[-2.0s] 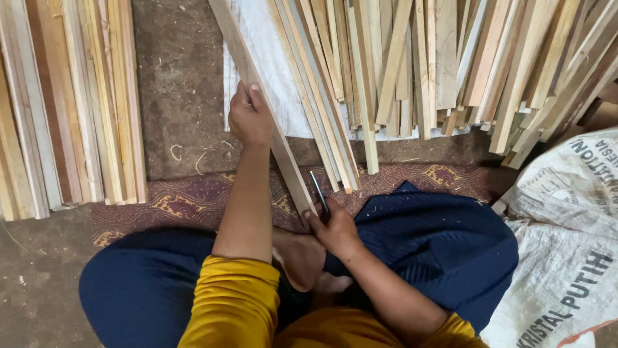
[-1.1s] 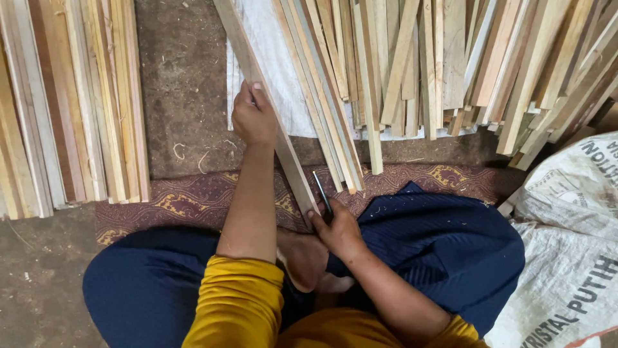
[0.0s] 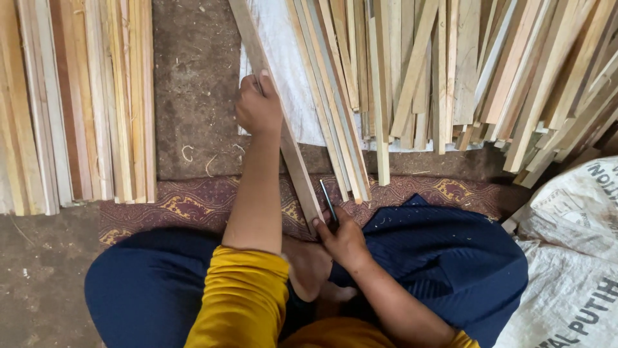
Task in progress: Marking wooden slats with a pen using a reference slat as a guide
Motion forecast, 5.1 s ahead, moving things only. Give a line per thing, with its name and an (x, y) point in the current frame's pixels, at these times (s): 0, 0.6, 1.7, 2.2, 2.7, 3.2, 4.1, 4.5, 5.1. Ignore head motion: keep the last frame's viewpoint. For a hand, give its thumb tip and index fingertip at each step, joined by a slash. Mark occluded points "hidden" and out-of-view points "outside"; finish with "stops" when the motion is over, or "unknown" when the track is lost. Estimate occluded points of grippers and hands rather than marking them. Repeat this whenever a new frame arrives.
flat gray-brown reference slat: (272, 102) (274, 104) (274, 102) (273, 108) (275, 110) (273, 109) (269, 104) (266, 105) (256, 102)
dark green pen: (329, 203) (329, 203) (323, 193) (301, 1) outside (291, 50) (341, 231) (344, 202) (318, 201)
thin pinkish wooden slat: (281, 105) (283, 107) (280, 103) (276, 101) (273, 97) (273, 102) (272, 105) (274, 107) (270, 98)
left hand: (266, 77)/(261, 83) (263, 77)/(261, 84) (266, 75)/(262, 90) (262, 73)/(249, 69) (262, 76)/(251, 57) (263, 75)/(254, 58) (258, 79)/(251, 62) (260, 78)/(252, 62) (281, 142)/(276, 132)
right hand: (316, 224)/(323, 220) (315, 222)/(323, 216) (319, 207)/(325, 207) outside outside (265, 52)/(266, 55) (316, 226)/(315, 227) (327, 214)/(320, 223) (306, 217)/(318, 217)

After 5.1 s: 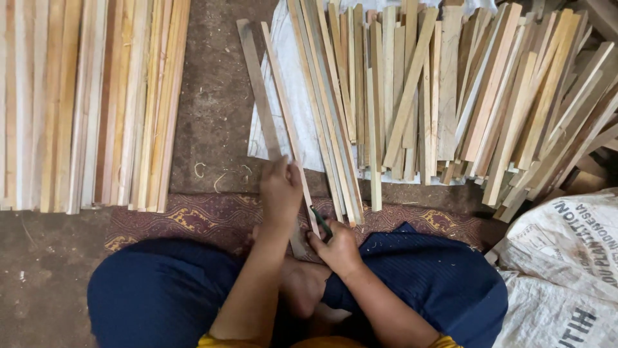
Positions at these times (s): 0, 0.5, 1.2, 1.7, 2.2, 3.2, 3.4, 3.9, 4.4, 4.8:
dark green pen: (322, 222) (330, 215) (310, 147) (209, 66) (195, 54) (336, 180) (350, 189) (356, 188) (326, 216) (315, 212)
thin pinkish wooden slat: (290, 128) (289, 142) (276, 148) (185, 102) (171, 82) (178, 99) stops
thin pale gray wooden slat: hidden hidden hidden hidden hidden hidden (320, 120) (327, 121) (296, 150) (292, 147)
left hand: (294, 166)/(290, 158) (303, 185)/(296, 179) (281, 185)/(279, 178) (193, 142)/(191, 136) (179, 153)/(180, 152) (287, 174)/(274, 175) (288, 175)/(268, 168) (270, 164)/(274, 169) stops
right hand: (310, 237)/(321, 237) (312, 230)/(318, 229) (294, 155)/(289, 160) (200, 86)/(203, 94) (192, 77)/(200, 80) (334, 198)/(349, 187) (341, 207)/(359, 202) (354, 203)/(364, 200) (317, 231)/(316, 230) (312, 227)/(316, 227)

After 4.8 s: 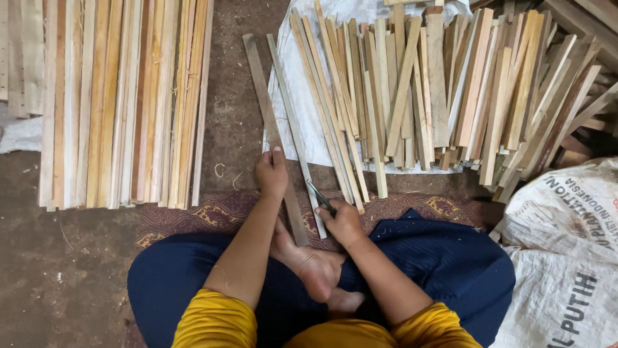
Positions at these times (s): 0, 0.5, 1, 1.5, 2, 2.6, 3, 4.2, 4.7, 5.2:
dark green pen: (321, 197) (310, 211) (310, 208) (322, 203) stops
thin pale gray wooden slat: (296, 137) (289, 130) (287, 125) stops
left hand: (279, 150)/(281, 163) (283, 145)/(287, 154) (279, 117)/(276, 121) (280, 121)/(271, 117) (279, 121)/(269, 116) (278, 119)/(269, 116) (280, 120)/(270, 116) (277, 120)/(273, 121) (275, 118)/(273, 122) (274, 106)/(270, 112)
right hand: (319, 211)/(323, 211) (309, 229)/(308, 231) (309, 223)/(310, 228) (318, 215)/(315, 221) (316, 217)/(313, 222) (317, 219)/(313, 221) (309, 219)/(311, 221) stops

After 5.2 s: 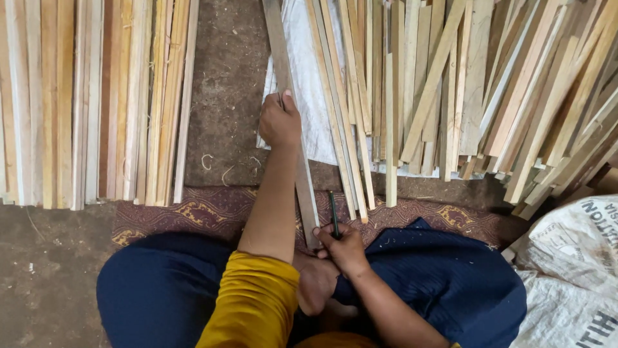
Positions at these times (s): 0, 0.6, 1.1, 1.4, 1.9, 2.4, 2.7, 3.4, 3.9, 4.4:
dark green pen: (334, 216) (333, 215) (332, 215) (332, 216) (333, 215) (322, 218) (321, 218) (329, 216) (328, 213) (354, 118)
left hand: (286, 95)/(281, 100) (285, 94)/(279, 99) (277, 74)/(278, 79) (277, 75)/(274, 77) (281, 79)/(277, 80) (281, 78)/(275, 87) (282, 78)/(276, 87) (283, 80)/(278, 87) (282, 79)/(278, 86) (277, 72)/(270, 56)
right hand: (315, 232)/(320, 235) (315, 231)/(319, 236) (316, 232)/(320, 239) (317, 232)/(320, 237) (316, 232)/(321, 237) (302, 242)/(323, 231) (302, 240)/(322, 228) (320, 226)/(319, 240) (319, 227)/(321, 237) (348, 104)/(319, 112)

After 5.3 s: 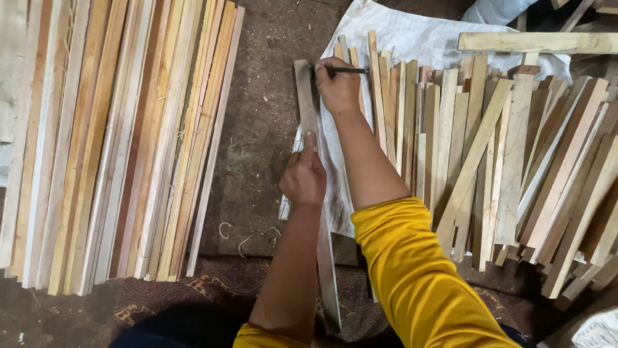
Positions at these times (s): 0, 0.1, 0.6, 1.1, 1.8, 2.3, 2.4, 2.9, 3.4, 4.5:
flat gray-brown reference slat: (316, 193) (314, 194) (315, 194) (316, 190) (314, 187) (302, 180) (304, 183) stops
dark green pen: (341, 70) (343, 78) (348, 74) (357, 192) (374, 339) (347, 310) (338, 306) (341, 293) (372, 280) (231, 108)
thin pale gray wooden slat: (323, 193) (322, 194) (323, 194) (324, 191) (321, 189) (318, 187) (318, 189) (319, 189) (314, 210) (222, 118)
left hand: (312, 155)/(311, 134) (314, 153)/(311, 134) (314, 152)/(313, 136) (314, 153)/(311, 137) (310, 151)/(309, 137) (300, 151)/(289, 135) (303, 157)/(293, 141) (307, 234)/(310, 226) (318, 263)/(314, 250) (209, 217)/(212, 215)
right hand: (321, 70)/(318, 68) (322, 79)/(318, 81) (323, 81)/(321, 84) (329, 189)/(326, 190) (348, 335)/(348, 334) (337, 319)/(340, 310) (324, 321)/(336, 308) (328, 311)/(335, 309) (353, 287)/(342, 293) (224, 132)/(232, 132)

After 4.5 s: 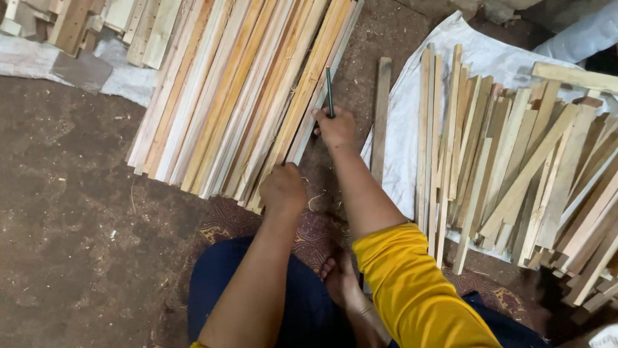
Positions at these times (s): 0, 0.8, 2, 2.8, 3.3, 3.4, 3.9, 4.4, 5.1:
flat gray-brown reference slat: (378, 162) (378, 162) (369, 177) (401, 186) (402, 185) (401, 184) (402, 183) (403, 180) (388, 180)
dark green pen: (329, 94) (330, 108) (402, 275) (404, 278) (398, 273) (397, 273) (399, 281) (405, 271) (393, 233)
thin pale gray wooden slat: (321, 101) (319, 109) (305, 120) stops
left hand: (290, 180)/(291, 180) (299, 175)/(295, 174) (376, 201)/(370, 202) (402, 211)/(395, 206) (402, 210)/(394, 204) (401, 209)/(394, 203) (397, 205)/(391, 203) (408, 184)/(396, 172) (395, 189)/(388, 183)
right hand: (317, 113)/(321, 115) (323, 120)/(335, 111) (397, 290)/(397, 285) (389, 288)/(396, 282) (383, 288)/(396, 272) (382, 287)/(397, 270) (390, 297)/(399, 271) (393, 280)/(403, 265) (383, 249)/(385, 241)

